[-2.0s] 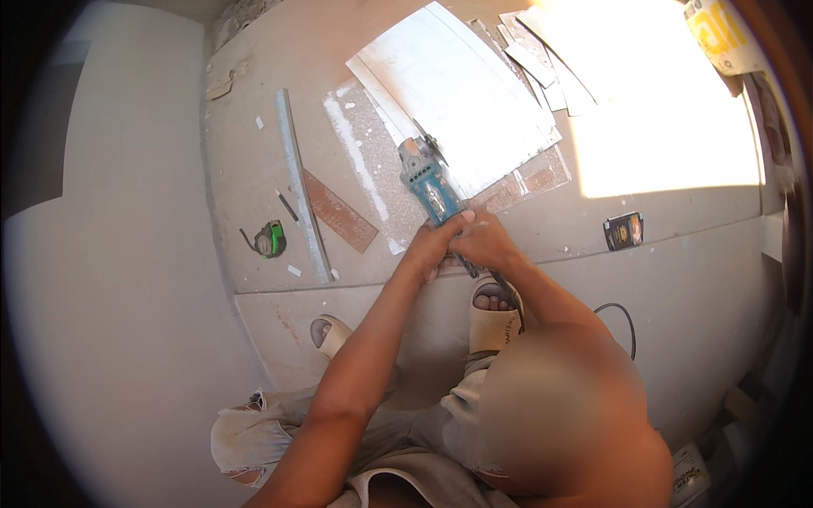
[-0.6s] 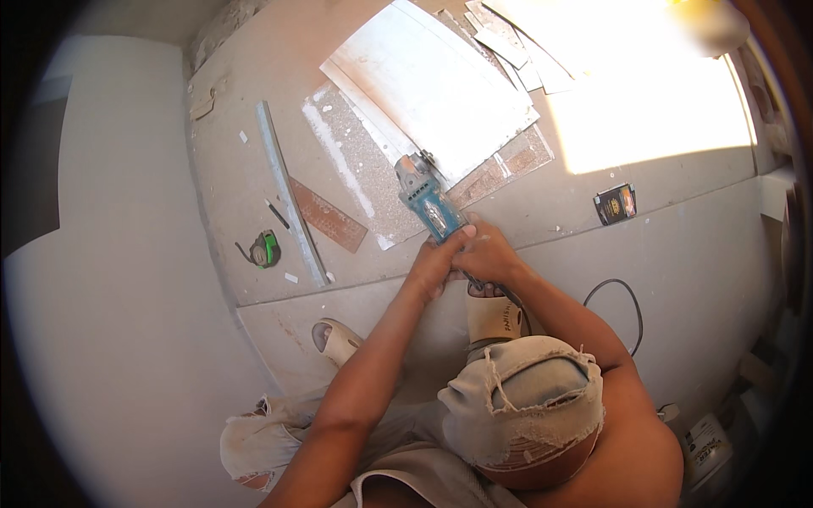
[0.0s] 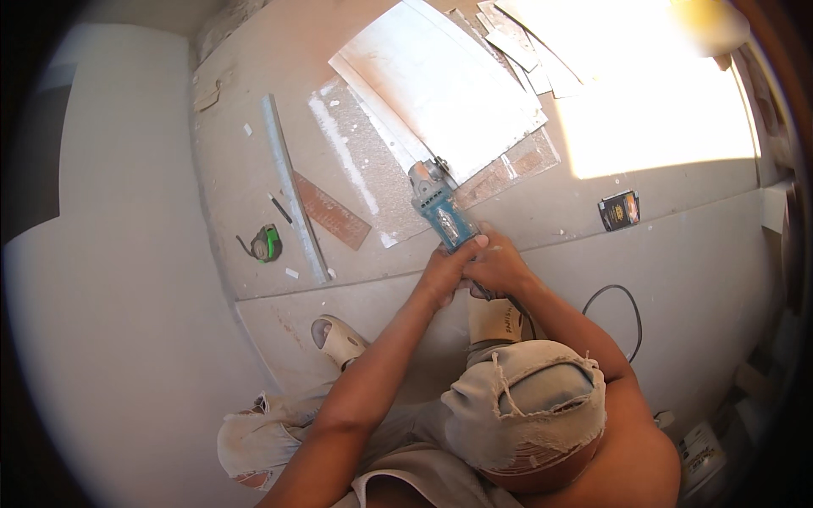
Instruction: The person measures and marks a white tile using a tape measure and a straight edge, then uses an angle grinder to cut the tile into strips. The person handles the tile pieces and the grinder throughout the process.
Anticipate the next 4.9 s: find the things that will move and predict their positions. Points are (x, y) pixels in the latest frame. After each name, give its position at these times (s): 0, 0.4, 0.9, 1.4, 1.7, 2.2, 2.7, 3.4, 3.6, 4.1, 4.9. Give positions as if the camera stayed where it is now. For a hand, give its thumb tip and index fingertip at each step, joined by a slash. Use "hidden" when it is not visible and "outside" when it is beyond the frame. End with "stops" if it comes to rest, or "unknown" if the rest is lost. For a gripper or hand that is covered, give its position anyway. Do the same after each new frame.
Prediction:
blue angle grinder: (442, 207) (445, 211) (449, 217) (453, 220) (453, 218) (373, 115) (361, 108) (363, 109) (363, 109) (368, 115) (394, 142)
left hand: (482, 237)/(476, 237) (484, 241)/(480, 244) (489, 248)/(485, 248) (492, 253)/(486, 253) (492, 250)/(486, 248) (446, 208)/(427, 216) (445, 203)/(424, 216) (447, 203)/(427, 213) (447, 203)/(426, 213) (447, 203)/(426, 209) (441, 218)/(422, 219)
right hand: (458, 266)/(460, 241) (461, 270)/(465, 246) (465, 275)/(469, 248) (469, 279)/(477, 251) (468, 277)/(477, 246) (389, 168)/(409, 142) (373, 158)/(393, 131) unknown

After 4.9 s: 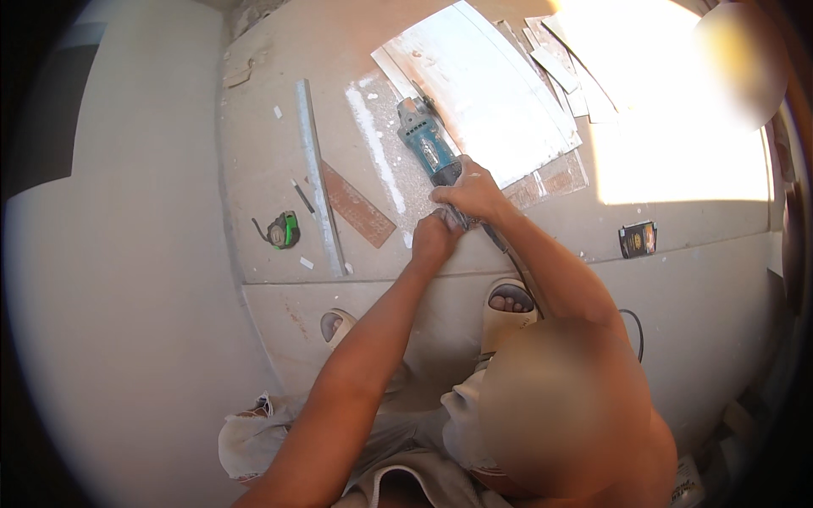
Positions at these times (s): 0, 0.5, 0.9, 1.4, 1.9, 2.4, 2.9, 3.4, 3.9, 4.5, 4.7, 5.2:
blue angle grinder: (429, 144) (440, 161) (445, 167) (450, 177) (456, 186) (461, 196) (466, 205) (519, 148) (556, 149) (550, 140) (552, 141) (603, 132)
narrow white tile strip: hidden hidden hidden hidden hidden hidden (421, 120) (428, 119) (422, 123) (399, 133) (396, 153) (408, 165)
left hand: (464, 225)/(445, 223) (458, 230)/(436, 231) (449, 200)/(458, 207) (476, 206)/(476, 211) (481, 219)/(483, 219) (488, 229)/(486, 229) (492, 239)/(487, 237) (487, 200)/(451, 196) (471, 208)/(440, 204) (436, 218)/(414, 220) (436, 240)/(413, 242) (422, 143)/(396, 138)
right hand: (437, 195)/(459, 171) (450, 219)/(470, 192) (453, 225)/(476, 194) (464, 228)/(478, 208) (473, 240)/(484, 210) (475, 250)/(484, 221) (478, 260)/(490, 235) (509, 212)/(540, 177) (542, 205)/(566, 180) (536, 199)/(570, 173) (535, 199)/(569, 173) (581, 182)/(601, 172)

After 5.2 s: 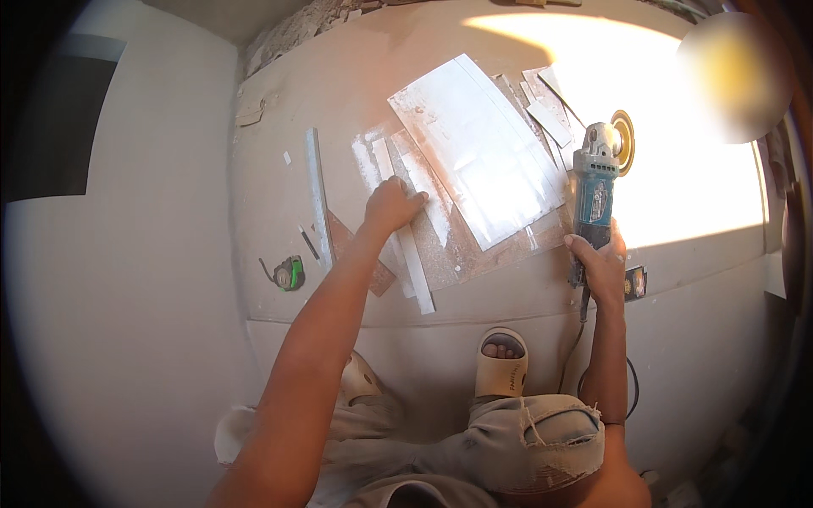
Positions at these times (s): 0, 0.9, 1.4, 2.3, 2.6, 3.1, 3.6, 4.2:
blue angle grinder: (594, 188) (622, 201) (621, 195) (617, 192) (604, 183) (460, 119) (419, 110) (419, 110)
large white tile: (480, 147) (469, 156) (462, 210) (500, 169) (499, 164) (509, 154) stops
left hand: (424, 198)/(401, 191) (377, 103)/(381, 108) (360, 194)/(378, 202) (550, 260)/(548, 272) (475, 254)/(456, 252) (479, 254)/(472, 244) (438, 135)/(438, 151) (435, 135)/(438, 147)
right hand: (571, 239)/(592, 226) (595, 249)/(613, 245) (591, 247)/(615, 245) (592, 246)/(608, 243) (580, 236)/(593, 212) (458, 173)/(481, 146) (420, 147)/(438, 136) (421, 145)/(439, 136)

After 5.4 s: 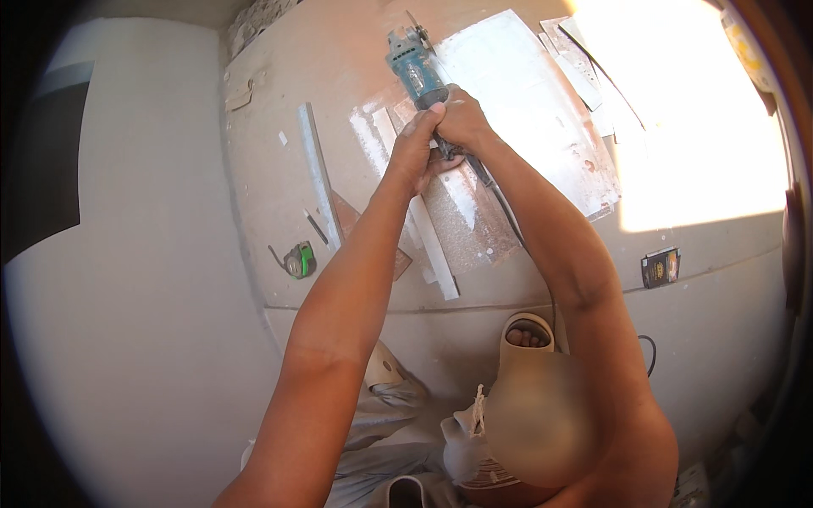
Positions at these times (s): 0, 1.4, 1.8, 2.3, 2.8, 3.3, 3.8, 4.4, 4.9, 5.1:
blue angle grinder: (418, 72) (421, 79) (424, 80) (425, 85) (431, 91) (436, 99) (437, 103) (445, 114) (452, 122) (448, 124)
left hand: (439, 105)/(445, 116) (442, 112)/(451, 120) (447, 112)/(456, 125) (450, 121)/(458, 132) (456, 129)/(462, 138) (462, 137)/(467, 146) (318, 141)/(386, 148) unknown
right hand: (425, 112)/(449, 98) (431, 118)/(452, 106) (434, 120)/(456, 107) (438, 127)/(460, 115) (445, 135)/(464, 119) (450, 143)/(469, 126) (444, 159)/(474, 135) (448, 168)/(475, 143) (455, 179)/(485, 150) (452, 186)/(485, 151)

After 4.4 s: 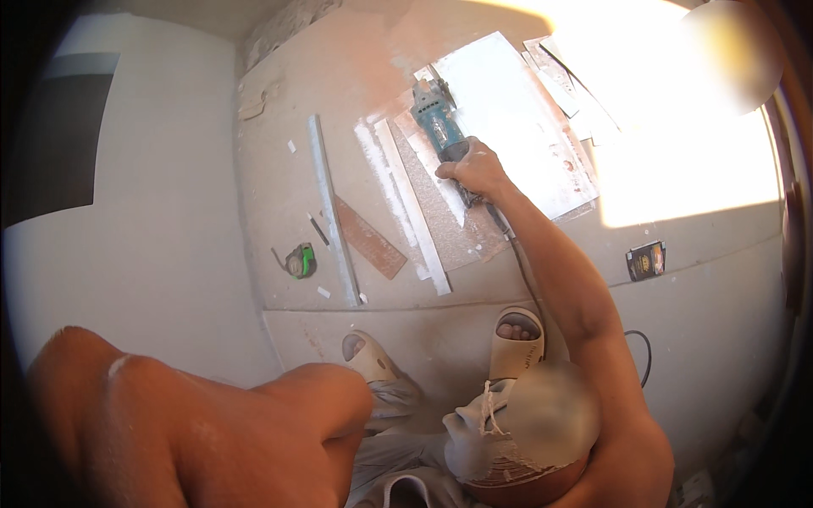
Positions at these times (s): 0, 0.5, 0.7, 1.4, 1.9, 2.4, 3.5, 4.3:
blue angle grinder: (440, 124) (446, 131) (442, 133) (451, 143) (455, 151) (458, 159) (468, 178) (476, 193)
right hand: (442, 172)/(467, 152) (448, 181)/(476, 158) (445, 187)/(476, 159) (453, 198)/(482, 170) (459, 204)/(483, 181) (460, 215)/(489, 187) (479, 232)/(492, 214) (488, 249)/(501, 229)

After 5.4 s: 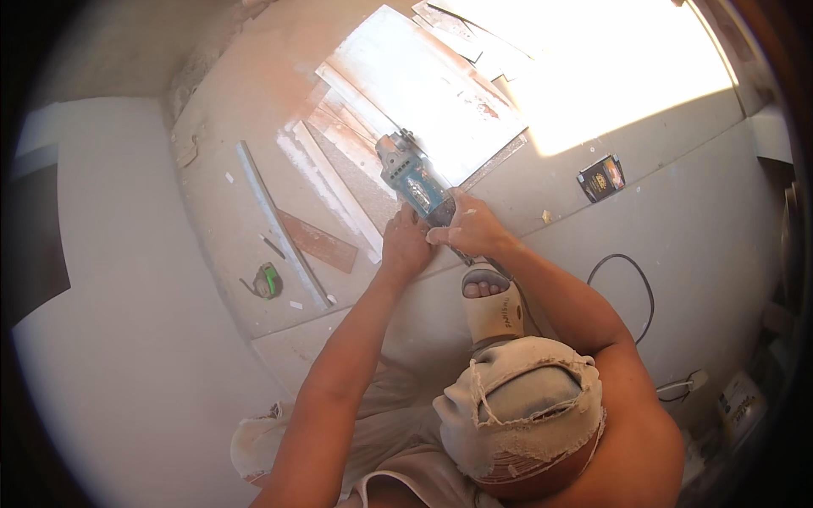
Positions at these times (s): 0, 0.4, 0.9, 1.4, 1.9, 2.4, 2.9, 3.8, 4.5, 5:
blue angle grinder: (417, 182) (419, 188) (424, 195) (431, 201) (438, 207) (444, 212) (449, 217) (456, 225) (429, 195) (318, 97)
left hand: (436, 232)/(430, 211) (428, 223)/(422, 213) (452, 212)/(450, 212) (461, 220)/(457, 218) (471, 226)/(462, 225) (477, 231)/(468, 232) (480, 236)/(474, 236) (488, 245)/(481, 245) (464, 228)/(454, 217) (345, 117)/(357, 117)
right hand: (434, 236)/(450, 205) (440, 243)/(455, 210) (449, 248)/(459, 218) (453, 255)/(465, 222) (461, 261)/(471, 228) (470, 266)/(481, 237) (470, 273)/(484, 243) (475, 283)/(490, 251) (457, 255)/(466, 218) (349, 135)/(359, 112)

